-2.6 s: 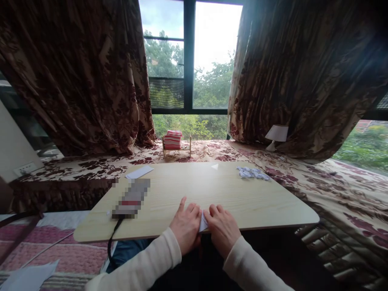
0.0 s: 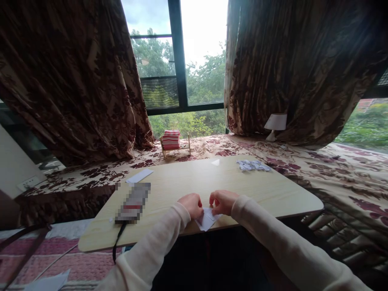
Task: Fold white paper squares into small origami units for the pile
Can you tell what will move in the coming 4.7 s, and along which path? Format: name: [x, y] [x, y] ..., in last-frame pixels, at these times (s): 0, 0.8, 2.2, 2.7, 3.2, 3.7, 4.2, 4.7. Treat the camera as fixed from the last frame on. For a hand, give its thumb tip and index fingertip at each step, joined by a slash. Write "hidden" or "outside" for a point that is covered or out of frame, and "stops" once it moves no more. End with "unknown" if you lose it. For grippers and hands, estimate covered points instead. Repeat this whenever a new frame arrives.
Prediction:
folded white paper square: [207, 219] [208, 205] [202, 210] [201, 211] [200, 212] [201, 209] [202, 208] [204, 203]
left hand: [203, 208]/[201, 203] [203, 194]/[203, 194] [200, 193]/[201, 192] [200, 192]/[202, 191] [200, 193]/[203, 191] [200, 193]/[202, 191] [199, 194]/[200, 191] [198, 194]/[198, 190]
right hand: [210, 208]/[209, 203] [206, 191]/[204, 188] [204, 200]/[198, 198] [203, 200]/[195, 198] [203, 201]/[195, 197] [201, 196]/[199, 193] [202, 195]/[200, 191] [205, 193]/[203, 190]

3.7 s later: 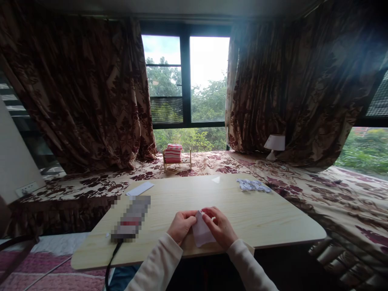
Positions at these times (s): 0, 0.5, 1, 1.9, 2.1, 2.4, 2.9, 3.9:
folded white paper square: [201, 230] [203, 229] [205, 224] [203, 224] [204, 226] [205, 230] [207, 233] [207, 224]
right hand: [203, 215]/[200, 212] [203, 215]/[201, 210] [207, 213]/[205, 209] [206, 214]/[203, 209] [206, 214]/[203, 209] [205, 216]/[202, 211] [203, 215]/[201, 211] [208, 210]/[206, 204]

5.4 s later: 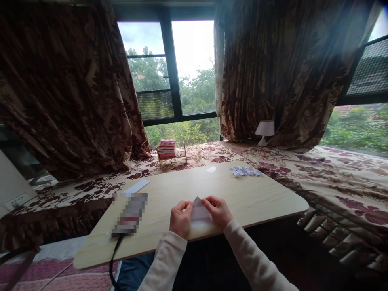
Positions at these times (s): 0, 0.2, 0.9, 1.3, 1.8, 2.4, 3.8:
folded white paper square: [199, 212] [199, 208] [198, 212] [191, 210] [191, 213] [190, 208] [196, 210]
left hand: [192, 202]/[191, 198] [191, 200]/[190, 196] [190, 201]/[188, 197] [184, 198]/[183, 195] [185, 209]/[188, 207] [186, 221]/[195, 214] [188, 217]/[192, 216]
right hand: [200, 200]/[199, 196] [202, 198]/[201, 193] [202, 201]/[200, 195] [202, 217]/[191, 212] [200, 216]/[194, 219] [195, 215]/[190, 218] [201, 203]/[202, 200]

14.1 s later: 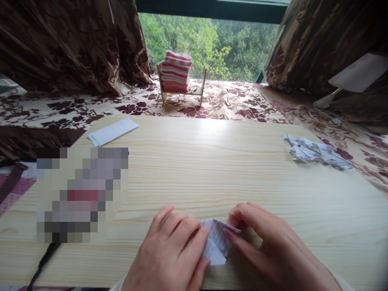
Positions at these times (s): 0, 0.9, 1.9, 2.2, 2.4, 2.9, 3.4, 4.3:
folded white paper square: [215, 240] [227, 220] [217, 222] [218, 218] [219, 215] [222, 215] [224, 220] [213, 215]
left hand: [207, 251]/[211, 229] [220, 205]/[222, 223] [212, 199]/[210, 226] [215, 202]/[212, 226] [221, 210]/[225, 216] [215, 196]/[216, 218] [219, 203]/[222, 214] [214, 195]/[218, 213]
right hand: [230, 227]/[237, 240] [228, 208]/[222, 200] [230, 215]/[218, 210] [229, 214]/[215, 208] [229, 211]/[218, 204] [233, 206]/[228, 205] [230, 208]/[224, 207] [229, 212]/[214, 205]

